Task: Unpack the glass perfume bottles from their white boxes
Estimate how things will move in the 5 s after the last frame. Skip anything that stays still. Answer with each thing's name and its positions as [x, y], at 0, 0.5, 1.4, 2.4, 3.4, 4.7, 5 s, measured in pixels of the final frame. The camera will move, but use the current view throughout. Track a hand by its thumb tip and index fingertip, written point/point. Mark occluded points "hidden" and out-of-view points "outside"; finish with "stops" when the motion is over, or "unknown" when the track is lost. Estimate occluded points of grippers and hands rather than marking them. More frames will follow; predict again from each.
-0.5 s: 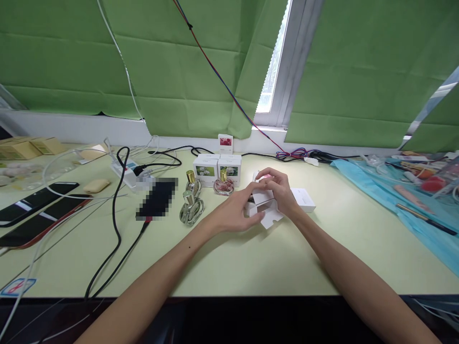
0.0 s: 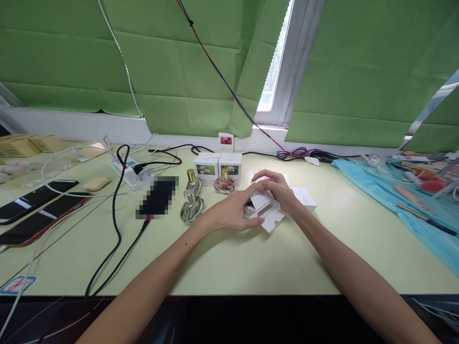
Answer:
small white cardboard box: [263, 207] [262, 204] [253, 192] [252, 192] [252, 194] [254, 198] [254, 201]
left hand: [263, 220]/[270, 191] [263, 216]/[269, 183] [258, 200]/[252, 178] [257, 199]/[251, 184] [261, 199]/[254, 185] [264, 206]/[257, 191] [264, 210]/[255, 199]
right hand: [264, 190]/[255, 181] [262, 183]/[256, 179] [259, 172]/[259, 180] [256, 177]/[255, 181] [256, 190]/[251, 182] [263, 184]/[256, 180] [261, 179]/[256, 179]

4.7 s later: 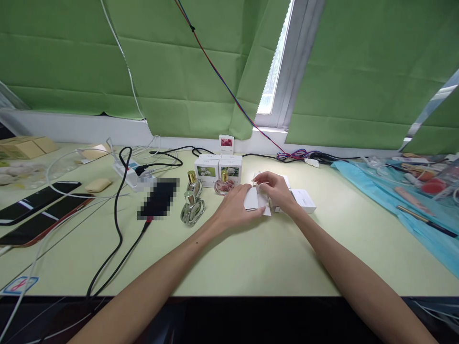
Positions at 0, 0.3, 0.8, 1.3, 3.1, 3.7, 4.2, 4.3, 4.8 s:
coiled pale cable with metallic plug: [192, 211] [192, 211] [192, 211] [192, 211] [219, 173] [257, 171] [258, 176] [259, 176] [257, 182]
left hand: [264, 207]/[257, 192] [264, 211]/[255, 201] [278, 192]/[274, 178] [255, 221]/[249, 200] unknown
right hand: [263, 186]/[256, 181] [261, 181]/[256, 180] [227, 198]/[213, 192] [198, 211]/[177, 191] [220, 181]/[219, 161] [258, 173]/[266, 157] [263, 173]/[271, 160] [263, 173]/[271, 160] [262, 175]/[269, 164]

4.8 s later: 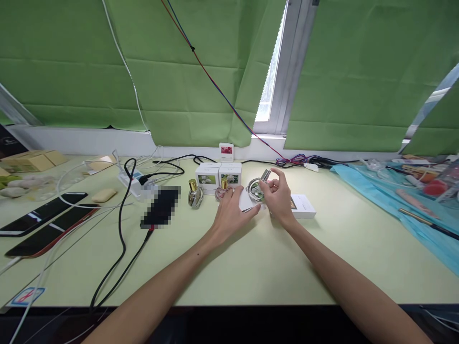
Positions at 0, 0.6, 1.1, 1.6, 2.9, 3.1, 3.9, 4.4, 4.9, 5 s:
coiled pale cable with metallic plug: [257, 188] [256, 190] [254, 192] [253, 193] [253, 197] stops
right hand: [261, 182]/[268, 170] [260, 182]/[268, 175] [258, 185]/[266, 177] [254, 189]/[263, 180] [252, 189]/[261, 187] [252, 190]/[261, 187] [253, 193]/[260, 191] [254, 194]/[259, 193] stops

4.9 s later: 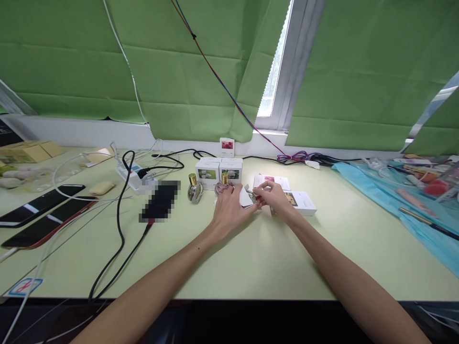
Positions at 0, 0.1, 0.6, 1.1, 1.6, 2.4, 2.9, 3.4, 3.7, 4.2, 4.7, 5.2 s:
right hand: [254, 190]/[259, 191] [254, 190]/[259, 191] [253, 192]/[258, 191] [252, 192]/[256, 192] [255, 190]/[255, 192] [255, 190]/[252, 194] stops

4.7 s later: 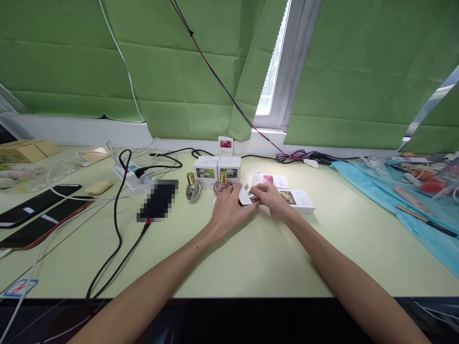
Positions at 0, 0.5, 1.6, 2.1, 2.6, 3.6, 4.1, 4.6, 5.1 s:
left hand: [259, 203]/[245, 192] [258, 203]/[245, 191] [256, 202]/[246, 190] [264, 208]/[259, 186] [262, 208]/[255, 186] [241, 181]/[241, 175] [241, 178]/[242, 180] [240, 177]/[240, 180] [234, 174]/[240, 181]
right hand: [250, 190]/[250, 194] [250, 190]/[250, 194] [254, 186]/[256, 183] [253, 179]/[254, 187] [253, 178]/[257, 186] [257, 176]/[264, 180] [257, 177]/[262, 180] [256, 178]/[260, 180] [255, 174]/[258, 181]

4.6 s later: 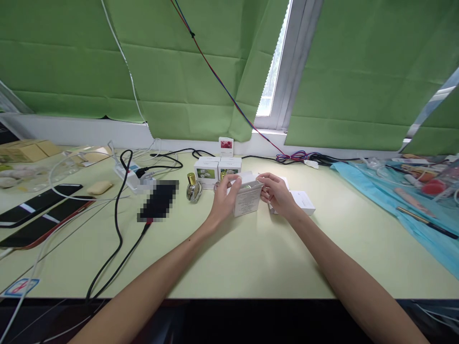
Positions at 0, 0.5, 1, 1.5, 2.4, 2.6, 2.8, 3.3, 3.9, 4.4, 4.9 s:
left hand: [240, 177]/[241, 181] [234, 175]/[241, 182] [236, 177]/[241, 183] [238, 181]/[241, 182] [243, 187]/[238, 179] [243, 188]/[236, 177] [241, 187]/[233, 178] [239, 189]/[232, 180] [241, 191]/[234, 181] [243, 190]/[238, 188] [243, 187]/[242, 190]

